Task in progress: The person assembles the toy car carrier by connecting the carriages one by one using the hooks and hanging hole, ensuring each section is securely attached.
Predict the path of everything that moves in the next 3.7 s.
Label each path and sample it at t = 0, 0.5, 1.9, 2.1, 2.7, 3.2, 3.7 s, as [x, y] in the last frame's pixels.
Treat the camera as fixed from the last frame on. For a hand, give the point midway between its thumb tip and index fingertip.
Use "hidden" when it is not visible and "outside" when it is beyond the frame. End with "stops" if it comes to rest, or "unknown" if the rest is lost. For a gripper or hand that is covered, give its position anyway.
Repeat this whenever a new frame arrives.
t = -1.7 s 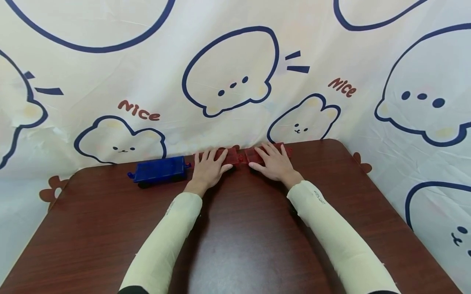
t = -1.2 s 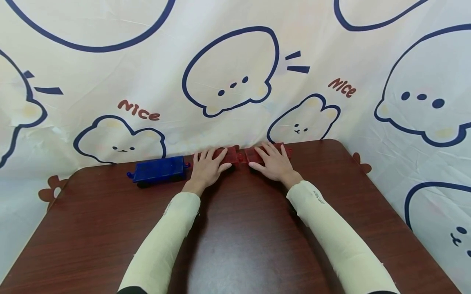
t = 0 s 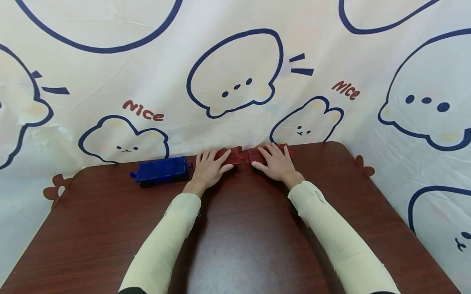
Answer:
left hand: [227, 157] [227, 159] [228, 159] [229, 159] [225, 156] [217, 154] [209, 153]

